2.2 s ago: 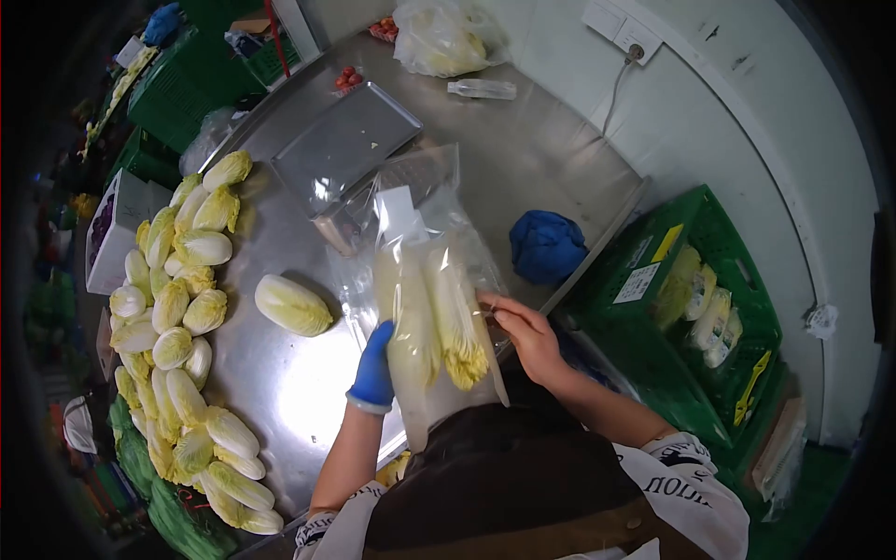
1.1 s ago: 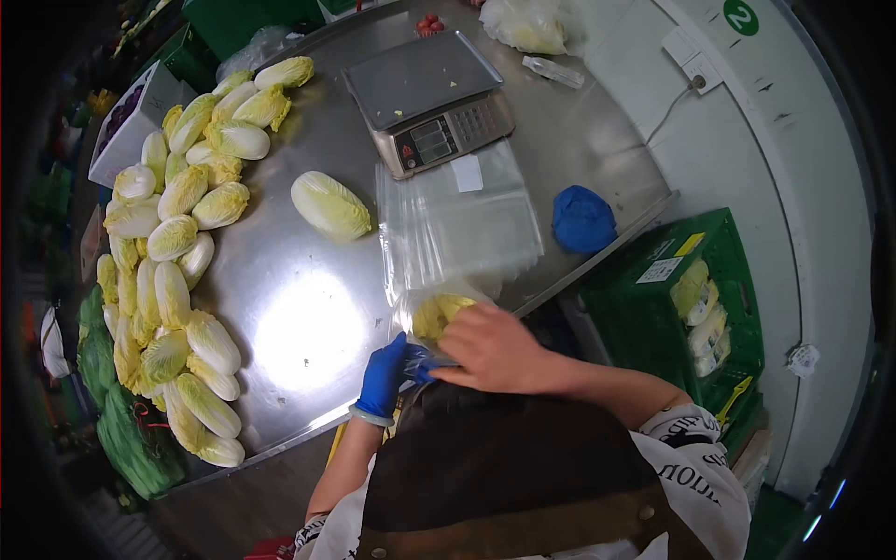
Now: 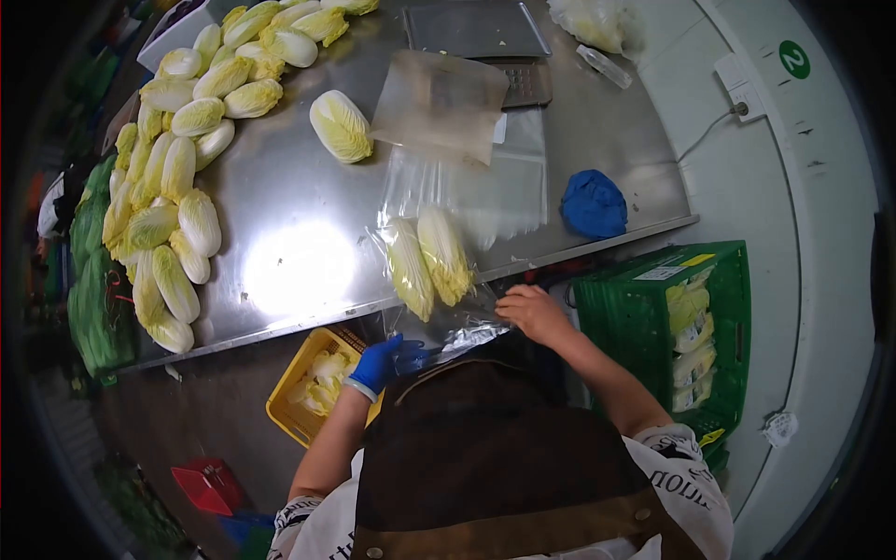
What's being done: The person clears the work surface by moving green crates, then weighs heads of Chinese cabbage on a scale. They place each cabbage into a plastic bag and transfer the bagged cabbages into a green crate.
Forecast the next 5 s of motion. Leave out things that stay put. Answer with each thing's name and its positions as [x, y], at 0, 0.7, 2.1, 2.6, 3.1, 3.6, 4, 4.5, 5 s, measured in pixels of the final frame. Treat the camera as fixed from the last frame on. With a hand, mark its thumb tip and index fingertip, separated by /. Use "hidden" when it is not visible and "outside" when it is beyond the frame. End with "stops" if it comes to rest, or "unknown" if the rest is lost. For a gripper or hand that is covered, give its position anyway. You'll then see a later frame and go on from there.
clear bag with two Chinese cabbages: [427, 260] [432, 274] [435, 279] [426, 261] [602, 255] [727, 383] [669, 355] [714, 344] hidden
translucent plastic sheet: [441, 106] [441, 106] [441, 106] [441, 106] [441, 106] [441, 106] [441, 106] [441, 106] [446, 156]
left hand: [395, 332]/[414, 336] [401, 355]/[419, 354] [379, 294]/[389, 308] [384, 292]/[386, 294] [495, 224]/[504, 209] [663, 340]/[660, 329] [631, 343]/[633, 344] [522, 293]/[524, 296] [341, 131]/[301, 141]
right hand: [510, 316]/[504, 310] [435, 381]/[437, 372] [478, 272]/[481, 300] [442, 301]/[427, 280] [641, 261]/[619, 228] [725, 405]/[719, 388] [663, 370]/[648, 366] [625, 293]/[634, 276] [443, 228]/[444, 226]

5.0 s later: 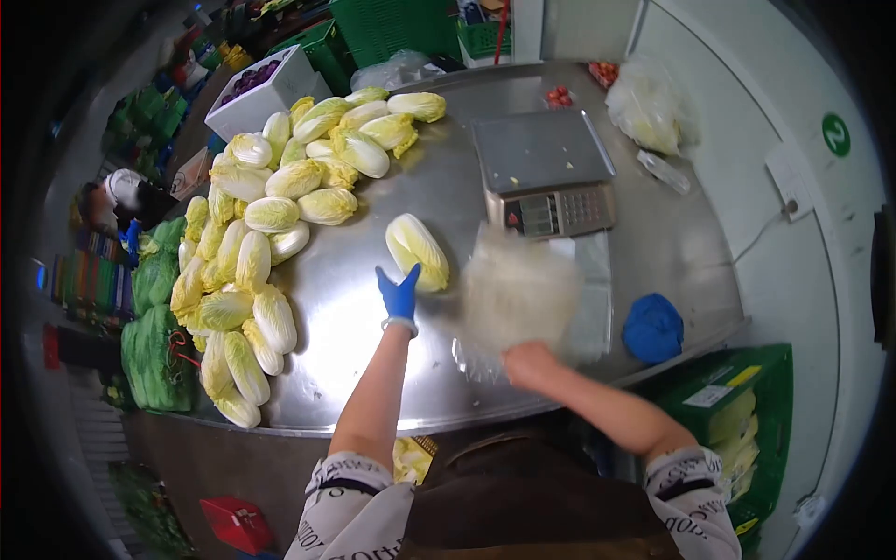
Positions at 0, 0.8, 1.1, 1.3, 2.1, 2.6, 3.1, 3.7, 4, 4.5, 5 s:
translucent plastic sheet: [518, 291] [485, 323] [485, 323] [485, 323] [485, 323] [486, 338] [606, 359] [598, 407] [583, 371] [546, 387] [556, 369]
Chinese cabbage: [417, 252] [534, 160] [541, 156] [540, 155] [491, 312] [490, 337] [610, 353] [606, 405] [596, 373] [552, 386] [534, 370]
Chinese cabbage: [328, 206] [328, 206] [327, 205] [369, 200] [512, 162] stops
clear plastic bag: hidden hidden hidden hidden [543, 289] [543, 289] [543, 289] [591, 300] [620, 304] [552, 379] [532, 377]
left hand: [420, 268]/[379, 268] [330, 199]/[329, 200] [330, 196]/[334, 200] [360, 200]/[375, 197] [411, 238]/[410, 230] [455, 348]/[458, 341] [553, 341]/[554, 324] [589, 340]/[593, 336] [612, 366]/[614, 341] [514, 393]/[529, 404] [492, 384]/[511, 405]
right hand: [514, 368]/[514, 365] [521, 177]/[544, 149] [552, 162]/[585, 136] [556, 161]/[590, 134] [500, 340]/[510, 297] [490, 315]/[496, 310] [623, 342]/[615, 331] [616, 378]/[603, 380] [621, 356]/[611, 349] [560, 403]/[576, 367] [602, 419]/[620, 416]

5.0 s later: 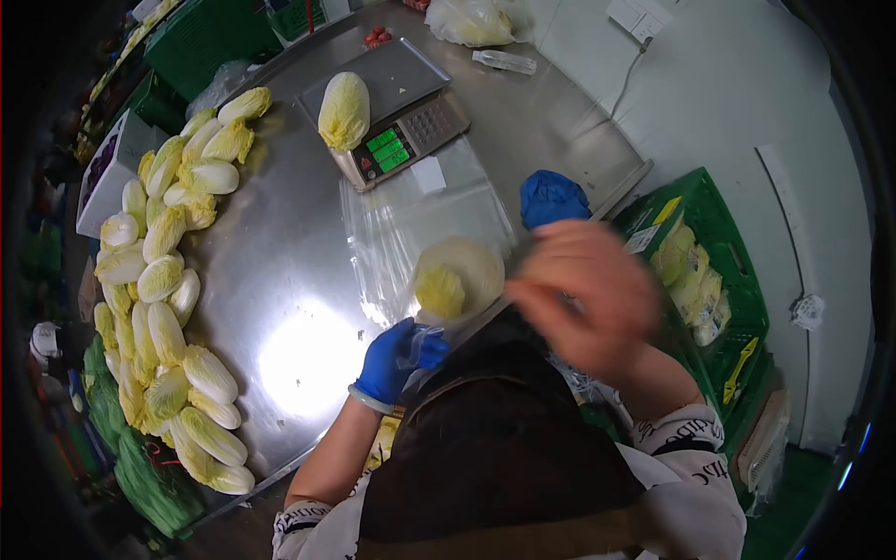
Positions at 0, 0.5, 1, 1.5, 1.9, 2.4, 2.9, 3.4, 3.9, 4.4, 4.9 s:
translucent plastic sheet: [459, 277] [515, 101] [521, 140] stops
Chinese cabbage: [440, 290] [447, 312] [432, 357] [447, 389] [450, 355] [460, 346] [454, 338] [502, 314] [769, 312] [733, 335] [753, 318]
clear plastic bag: [441, 297] [449, 312] [429, 361] [449, 388] [458, 365] [464, 354] [454, 340] [496, 318] [767, 316] [730, 338] [753, 318]
left hand: [406, 322]/[436, 335] [406, 331]/[434, 337] [422, 381]/[444, 378] [461, 386]/[471, 387] [453, 406]/[467, 398] [442, 401]/[446, 386] [418, 356]/[429, 363] [397, 300]/[415, 293] [711, 323]/[711, 316] [654, 279]/[653, 279] [511, 177]/[505, 143]
right hand: [502, 294]/[521, 281] [590, 212]/[586, 197] [518, 320]/[509, 321] [480, 422]/[480, 417] [615, 385]/[608, 382] [519, 335]/[516, 339] [491, 345]/[491, 325] [518, 303]/[513, 265] [749, 325]/[758, 320] [732, 340]/[742, 337] [674, 247]/[676, 227]

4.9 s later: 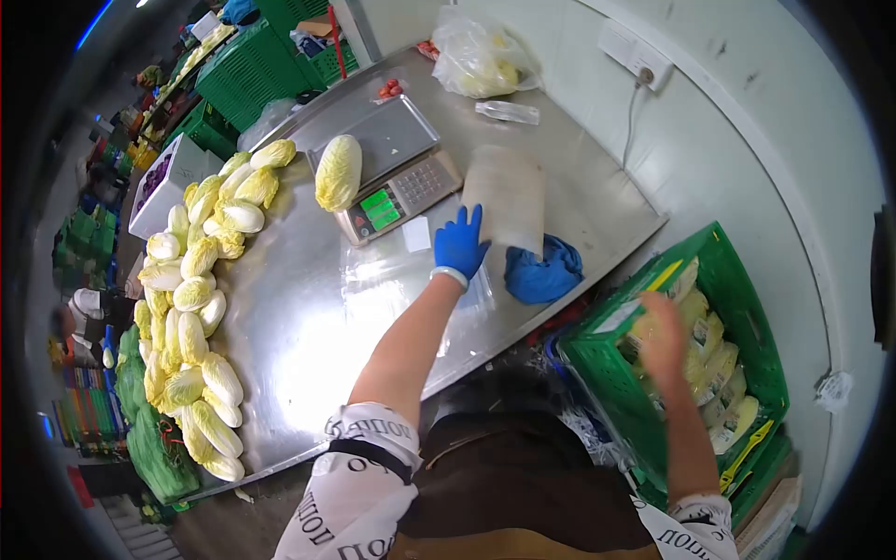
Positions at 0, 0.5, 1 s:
translucent plastic sheet: [504, 200] [351, 299] [339, 318]
left hand: [479, 242]/[473, 208] [353, 360]/[364, 350] [301, 342]/[291, 338]
right hand: [644, 329]/[648, 305] [367, 237]/[378, 212] [315, 183]/[346, 158]

